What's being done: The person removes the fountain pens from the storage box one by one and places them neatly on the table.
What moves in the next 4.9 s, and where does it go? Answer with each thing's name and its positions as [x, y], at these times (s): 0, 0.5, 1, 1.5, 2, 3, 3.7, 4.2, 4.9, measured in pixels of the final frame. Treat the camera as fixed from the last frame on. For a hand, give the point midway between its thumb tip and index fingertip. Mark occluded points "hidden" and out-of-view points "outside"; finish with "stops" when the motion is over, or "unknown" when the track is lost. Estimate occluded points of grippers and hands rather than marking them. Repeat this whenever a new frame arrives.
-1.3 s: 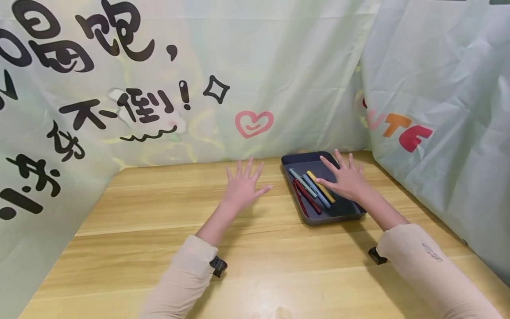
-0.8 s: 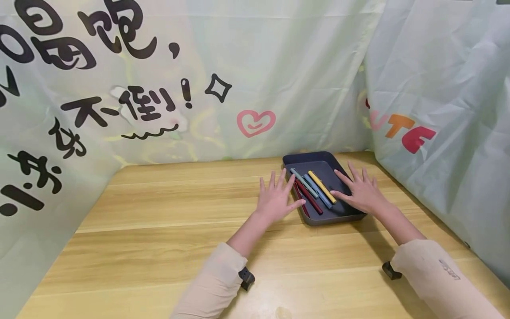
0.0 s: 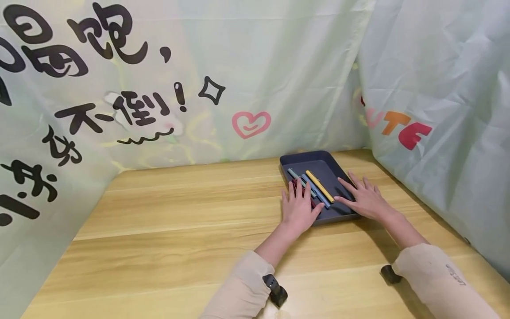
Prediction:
dark gray storage tray: [319, 188] [319, 188] [318, 187] [314, 189] [309, 190] [300, 192] [292, 195] [286, 195] [276, 197]
yellow fountain pen: [320, 186] [320, 186] [319, 186] [315, 188] [311, 189] [302, 192] [294, 194] [289, 194] [280, 197]
blue fountain pen: [316, 191] [316, 190] [315, 191] [312, 192] [307, 194] [298, 196] [290, 198] [284, 200] [275, 201]
right hand: [343, 189] [344, 191] [344, 190] [340, 192] [336, 193] [325, 197] [316, 201] [308, 204] [298, 207]

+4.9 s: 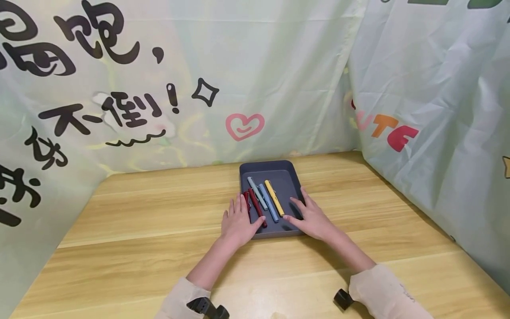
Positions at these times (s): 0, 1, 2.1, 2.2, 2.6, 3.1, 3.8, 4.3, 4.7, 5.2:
dark gray storage tray: [271, 198] [260, 201] [245, 205] [242, 206] [238, 206] [232, 207] [224, 210] stops
yellow fountain pen: [274, 198] [263, 200] [249, 204] [247, 204] [243, 205] [236, 207] [230, 208] stops
blue fountain pen: [269, 203] [257, 205] [243, 209] [241, 209] [236, 210] [230, 212] [224, 213] stops
right hand: [292, 208] [281, 211] [265, 215] [263, 215] unknown

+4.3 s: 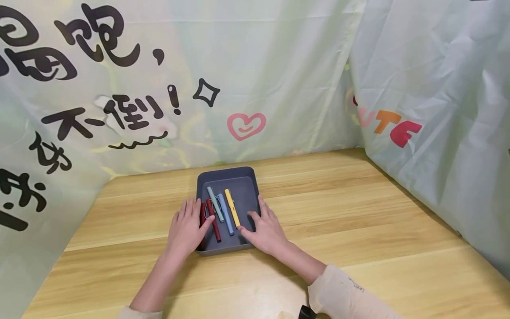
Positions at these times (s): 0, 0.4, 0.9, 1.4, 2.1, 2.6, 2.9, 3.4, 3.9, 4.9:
yellow fountain pen: [233, 208] [233, 208] [233, 208] [233, 208] [231, 209] [233, 205] [235, 203] [244, 199] [255, 195] [273, 198]
right hand: [247, 222] [247, 221] [240, 209] [234, 212] [232, 215] [234, 212] [237, 209] [246, 205] [258, 202] [276, 204]

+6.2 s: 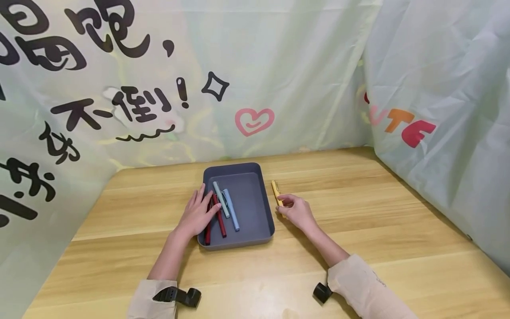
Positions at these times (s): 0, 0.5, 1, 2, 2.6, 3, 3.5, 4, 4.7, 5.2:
right hand: [281, 205] [283, 205] [283, 206] [283, 205] [283, 203] [283, 201] [267, 199] [245, 200] [233, 208] [233, 213]

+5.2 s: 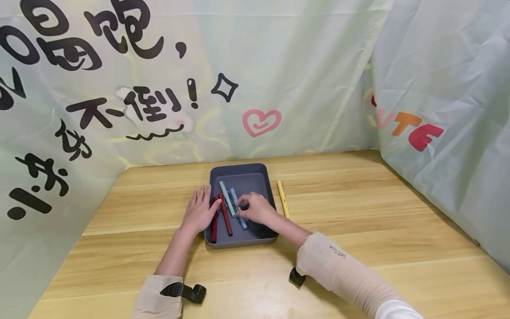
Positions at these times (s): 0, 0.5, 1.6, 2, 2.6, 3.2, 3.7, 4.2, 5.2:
blue fountain pen: [238, 208] [241, 207] [245, 206] [245, 206] [249, 201] [267, 196] [285, 194] [293, 195] [296, 199]
right hand: [240, 212] [242, 213] [247, 211] [247, 211] [252, 207] [270, 202] [289, 199] [297, 200] [299, 203]

